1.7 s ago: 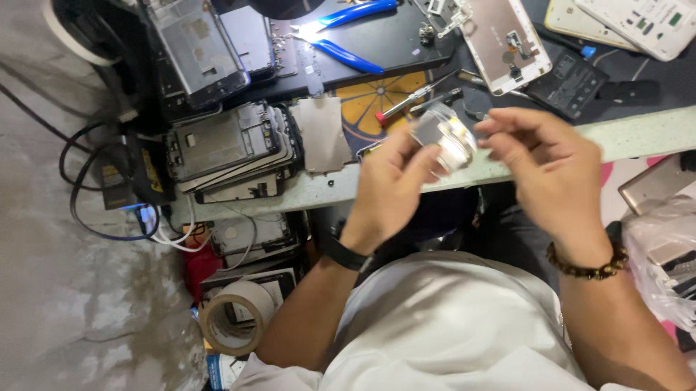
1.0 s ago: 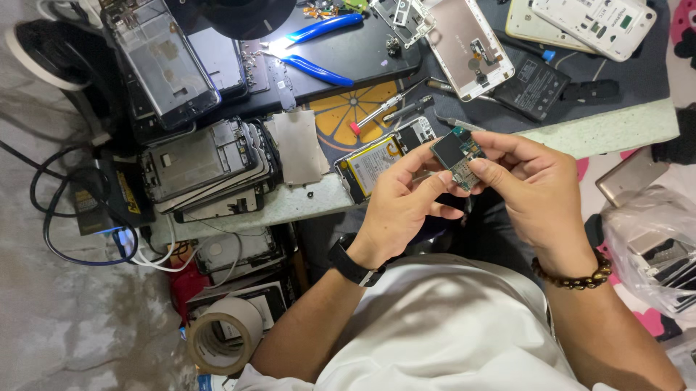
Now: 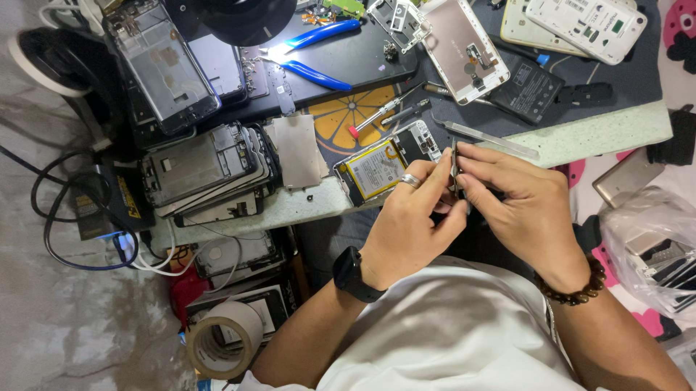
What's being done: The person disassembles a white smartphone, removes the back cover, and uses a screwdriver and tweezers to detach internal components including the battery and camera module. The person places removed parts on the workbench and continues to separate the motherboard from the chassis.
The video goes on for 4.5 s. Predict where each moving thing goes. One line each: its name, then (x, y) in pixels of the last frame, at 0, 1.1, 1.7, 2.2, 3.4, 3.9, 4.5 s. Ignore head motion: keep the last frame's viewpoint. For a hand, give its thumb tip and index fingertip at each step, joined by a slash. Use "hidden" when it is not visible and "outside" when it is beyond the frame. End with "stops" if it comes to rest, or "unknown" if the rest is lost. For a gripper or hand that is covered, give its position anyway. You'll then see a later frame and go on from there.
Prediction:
small green phone motherboard: (455, 169) (458, 165) (451, 161) (453, 161) (466, 164) (444, 166) (438, 169)
left hand: (459, 206)/(451, 156) (454, 197)/(454, 146) (449, 185)/(445, 149) (443, 184)/(447, 150) (448, 185)/(459, 152) (441, 183)/(438, 166) (423, 180)/(434, 150)
right hand: (466, 177)/(463, 157) (467, 178)/(467, 163) (462, 175)/(459, 153) (465, 171)/(459, 154) (476, 172)/(475, 160) (457, 190)/(461, 178) (437, 197)/(445, 186)

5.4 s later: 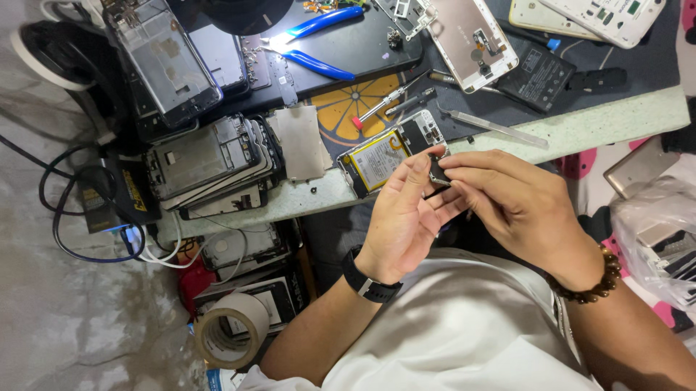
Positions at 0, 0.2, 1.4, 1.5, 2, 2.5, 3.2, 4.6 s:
small green phone motherboard: (438, 172) (439, 173) (438, 170) (439, 169) (440, 170) (449, 169) (438, 152) (440, 186)
small metal shield cover with blue pad: hidden hidden hidden hidden hidden (457, 157) (485, 128) (458, 122)
left hand: (415, 162)/(441, 151) (421, 163)/(441, 152) (421, 162)/(435, 147) (420, 165)/(434, 148) (425, 164)/(438, 144) (418, 164)/(444, 141) (398, 140)/(435, 121) (405, 154)/(443, 168)
right hand: (462, 186)/(453, 170) (461, 191)/(452, 171) (456, 191)/(446, 168) (456, 198)/(449, 175) (452, 186)/(454, 170) (480, 160)/(481, 149) (500, 134)/(503, 132) (453, 220)/(436, 161)

